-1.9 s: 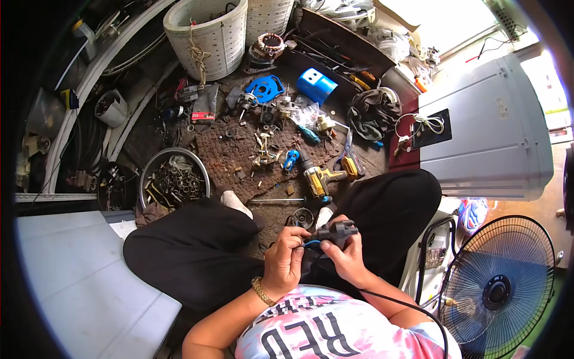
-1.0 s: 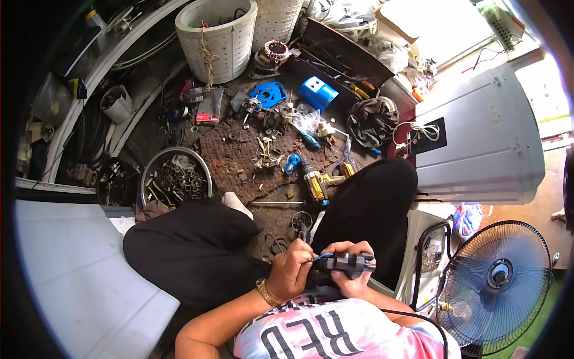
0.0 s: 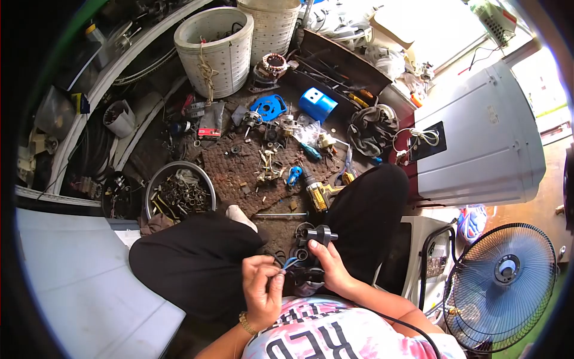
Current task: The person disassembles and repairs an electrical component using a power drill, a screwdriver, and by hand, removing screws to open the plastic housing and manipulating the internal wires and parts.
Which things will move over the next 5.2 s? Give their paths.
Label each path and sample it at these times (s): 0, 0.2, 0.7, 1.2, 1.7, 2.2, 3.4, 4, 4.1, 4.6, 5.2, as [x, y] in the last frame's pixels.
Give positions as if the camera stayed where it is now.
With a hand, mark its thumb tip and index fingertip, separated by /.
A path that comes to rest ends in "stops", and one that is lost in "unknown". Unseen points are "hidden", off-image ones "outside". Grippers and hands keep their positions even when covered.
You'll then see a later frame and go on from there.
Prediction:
black plastic pivot bracket with spring: [318, 236] [316, 239] [317, 239] [314, 242] [314, 241] [315, 241] [307, 249] [304, 250] [305, 250] [307, 252] [301, 260]
black power cord with blue and brown wire ends: [283, 267] [272, 261] [254, 253] [244, 241] [282, 255] [280, 252] [278, 254] [277, 257] [280, 257] [280, 257] [277, 264]
left hand: [280, 272]/[278, 274] [270, 264]/[268, 263] [281, 264]/[285, 258] [277, 266]/[276, 265] [279, 258]/[271, 262] [278, 255]/[272, 259] [281, 263]/[273, 261] [277, 261]/[268, 258] [281, 260]/[272, 257] [307, 270]/[298, 245] [305, 272]/[290, 253]
right hand: [310, 241]/[305, 238] [307, 244]/[301, 241] [309, 243]/[302, 240] [304, 248]/[300, 246] [304, 249]/[299, 242] [303, 250]/[298, 243] [296, 267]/[292, 256] [293, 271]/[289, 249] [295, 274]/[289, 252] [319, 253]/[319, 246] [315, 257]/[315, 264]

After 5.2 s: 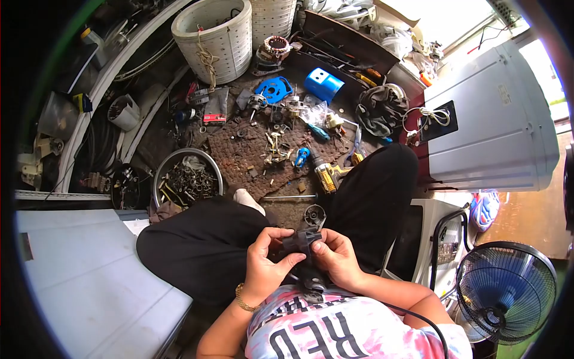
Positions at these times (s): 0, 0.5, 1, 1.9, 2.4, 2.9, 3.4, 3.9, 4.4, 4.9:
black plastic pivot bracket with spring: [301, 242] [303, 243] [299, 243] [298, 242] [285, 246] [293, 252] [290, 254] [293, 250] [296, 250] [300, 251]
black power cord with blue and brown wire ends: [276, 247] [275, 252] [276, 243] [273, 247] [301, 252] [289, 273] [287, 273] [274, 267] [268, 253] [275, 263]
left hand: [306, 255]/[290, 235] [277, 266]/[275, 252] [265, 254]/[278, 245] [302, 257]/[291, 242] [281, 257]/[281, 249] [291, 263]/[282, 251] [275, 261]/[273, 245] [260, 262]/[266, 277] [259, 251]/[269, 257] [270, 262]/[266, 259]
right hand: [316, 240]/[317, 247] [317, 239]/[317, 247] [311, 240]/[316, 247] [311, 242]/[318, 249] [317, 241]/[321, 248] [307, 247]/[310, 252] [300, 259]/[302, 257] [303, 250]/[305, 253] [308, 251]/[305, 253] [308, 253]/[305, 255]

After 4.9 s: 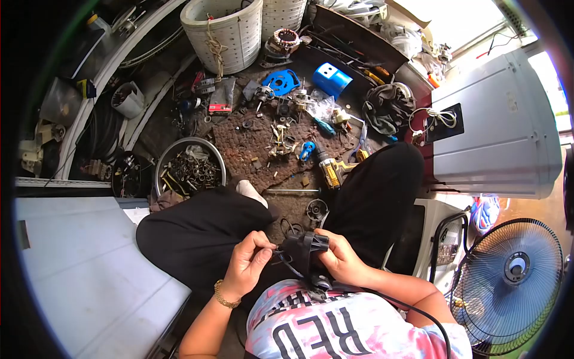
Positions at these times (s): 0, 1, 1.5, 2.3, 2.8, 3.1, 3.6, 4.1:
black plastic pivot bracket with spring: [305, 245] [306, 247] [311, 246] [312, 259] [311, 259] [313, 262] [310, 258] [321, 256]
black power cord with blue and brown wire ends: [280, 256] [288, 269] [289, 266] [290, 261] [291, 282] [292, 279] [292, 277] [290, 271]
left hand: [275, 255]/[270, 252] [295, 256]/[301, 249] [281, 257]/[290, 249] [287, 261]/[298, 256] [299, 269]/[312, 252] [304, 270]/[309, 254] [302, 266]/[300, 247] [291, 267]/[280, 261]
right hand: [313, 247]/[310, 248] [317, 249]/[315, 254] [322, 247]/[311, 245] [324, 262]/[326, 265] [324, 260]/[313, 255] [325, 263]/[320, 267] [325, 259]/[316, 259] [326, 257]/[320, 252]

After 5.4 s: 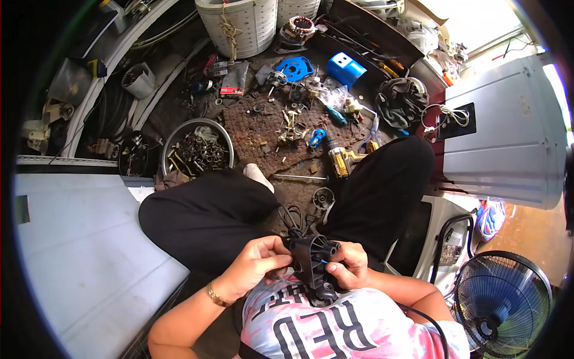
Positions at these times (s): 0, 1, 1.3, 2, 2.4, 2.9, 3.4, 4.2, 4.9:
black plastic pivot bracket with spring: [312, 254] [282, 243] [259, 235] [305, 255] [309, 258] [312, 257] [313, 259] [405, 176] [422, 190]
black plastic fan neck housing: [323, 293] [323, 293] [300, 265] [346, 269] [346, 269] [346, 269] [346, 269] [335, 251] [308, 248]
black power cord with blue and brown wire ends: [291, 260] [316, 250] [312, 243] [337, 248] [339, 226] [333, 235] [315, 223] [341, 205] [363, 221]
left hand: [291, 258]/[288, 257] [279, 256]/[285, 229] [259, 252]/[267, 221] [288, 237]/[310, 237] [308, 281]/[327, 246] [311, 276]/[324, 245] [305, 245]/[322, 240] [327, 276]/[332, 235] [281, 256]/[295, 230]
right hand: [325, 263]/[331, 265] [331, 245]/[337, 258] [332, 253]/[341, 264] [329, 271]/[320, 238] [344, 220]/[345, 219] [337, 224]/[329, 217] [333, 265]/[316, 240] [439, 173]/[414, 145] [426, 203]/[425, 161]

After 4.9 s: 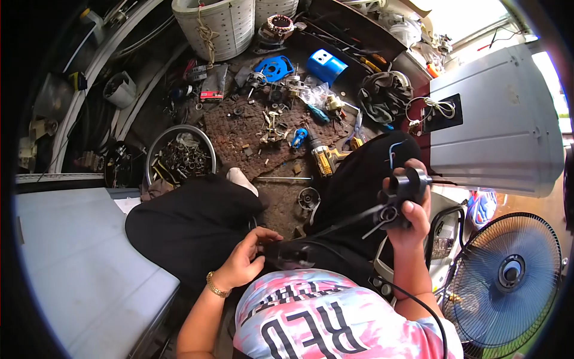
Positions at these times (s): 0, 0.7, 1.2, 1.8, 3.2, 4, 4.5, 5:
black plastic pivot bracket with spring: [405, 190] [420, 218] [420, 232] [395, 206] [387, 203] [394, 210] [389, 225] [387, 229]
black plastic fan neck housing: [289, 255] [306, 251] [309, 257] [322, 227] [334, 215] [335, 222] [333, 230] [327, 230]
black power cord with blue and brown wire ends: [345, 223] [366, 252] [370, 261] [353, 204] [358, 202] [357, 212] [352, 228] [350, 232]
left hand: [265, 262]/[278, 236] [268, 261]/[289, 241] [271, 259]/[290, 243] [297, 224]/[305, 212] [292, 221]/[296, 206] [321, 238]/[333, 209] [305, 238]/[327, 212] [295, 236]/[321, 214]
right hand: [410, 204]/[408, 158] [413, 239]/[421, 197] [413, 246]/[424, 210] [386, 213]/[409, 190] [337, 228]/[346, 211] [380, 219]/[388, 206] [377, 238]/[394, 216] [374, 240]/[392, 220]

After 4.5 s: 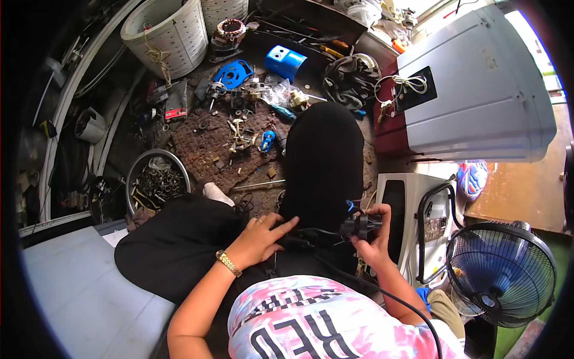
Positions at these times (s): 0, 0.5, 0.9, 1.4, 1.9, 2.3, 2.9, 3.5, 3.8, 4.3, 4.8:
black plastic pivot bracket with spring: [361, 225] [361, 230] [349, 233] [349, 233] [339, 239] [361, 256] [367, 279] [368, 282] [370, 288] [359, 270] [358, 273]
black plastic fan neck housing: [300, 240] [294, 242] [292, 238] [297, 239] [291, 240] [300, 252] [304, 274] [310, 284] [313, 288] [307, 281] [305, 284]
black power cord with blue and brown wire ends: [325, 232] [324, 236] [327, 236] [329, 233] [320, 237] [366, 255] [388, 283] [396, 267] [400, 278] [383, 254] [384, 262]
left hand: [281, 247]/[296, 219] [271, 246]/[292, 221] [270, 251]/[293, 220] [273, 252]/[287, 220] [277, 249]/[284, 221] [286, 263]/[292, 226] [289, 290]/[296, 252] [299, 299]/[305, 262] [302, 303]/[311, 264] [302, 299]/[296, 259] [301, 302]/[277, 278]
right hand: [352, 239]/[368, 213] [350, 240]/[367, 217] [338, 244]/[355, 223] [336, 243]/[354, 222] [322, 253]/[343, 226] [359, 277]/[371, 237] [384, 306]/[380, 273] [386, 300]/[378, 271] [392, 308]/[382, 279] [378, 288]/[361, 259] [378, 293]/[361, 263]

